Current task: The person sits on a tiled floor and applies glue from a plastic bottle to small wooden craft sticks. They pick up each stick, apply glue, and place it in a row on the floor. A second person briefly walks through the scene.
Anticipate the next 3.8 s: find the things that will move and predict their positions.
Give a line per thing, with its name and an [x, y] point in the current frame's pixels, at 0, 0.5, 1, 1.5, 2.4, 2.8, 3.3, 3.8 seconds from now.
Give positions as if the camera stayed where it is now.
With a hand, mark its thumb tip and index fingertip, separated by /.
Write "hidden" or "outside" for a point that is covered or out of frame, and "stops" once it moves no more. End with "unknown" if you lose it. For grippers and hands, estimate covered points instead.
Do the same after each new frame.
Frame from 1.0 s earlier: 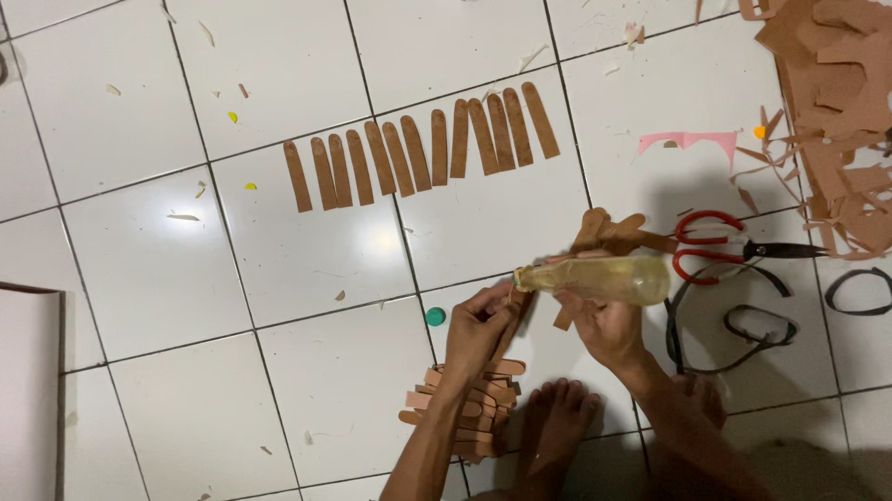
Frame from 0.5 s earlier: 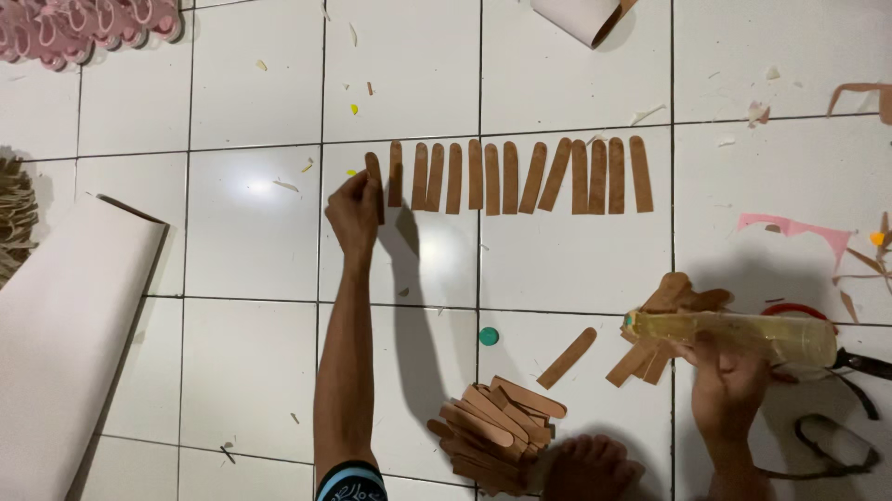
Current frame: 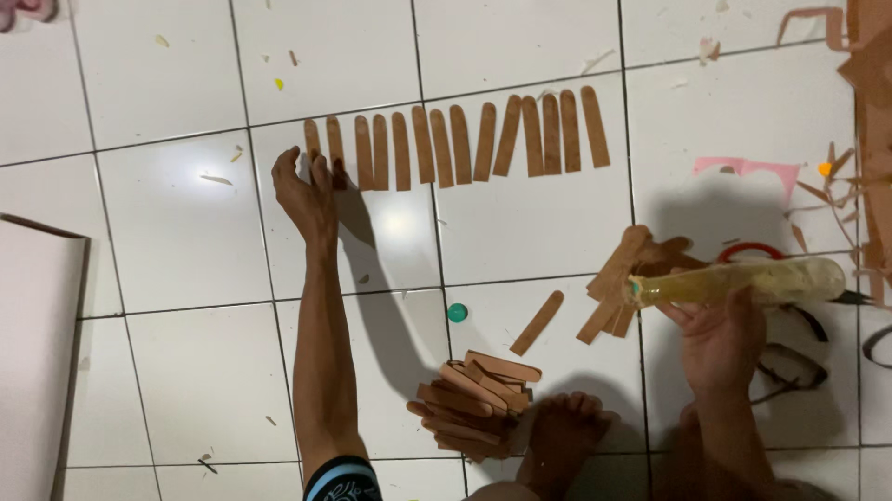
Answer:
plastic glue bottle: [739, 284] [729, 287] [675, 322] [654, 324] [714, 300] [863, 304] [837, 304] [814, 305]
brown craft stick: [537, 323] [560, 315] [538, 351] [533, 352] [288, 147] [295, 164] stops
left hand: [321, 158]/[302, 147] [556, 328]/[555, 313] [556, 333]/[559, 304] [550, 333]/[554, 306] [265, 134]/[254, 133] [376, 207]/[364, 193] [511, 404]/[499, 357] [482, 400]/[461, 362]
right hand: [742, 291]/[716, 269] [732, 282]/[693, 262] [636, 328]/[635, 296] [618, 322]/[617, 291] [703, 283]/[689, 272] outside/[834, 282] [881, 314]/[807, 277] [845, 314]/[770, 294]

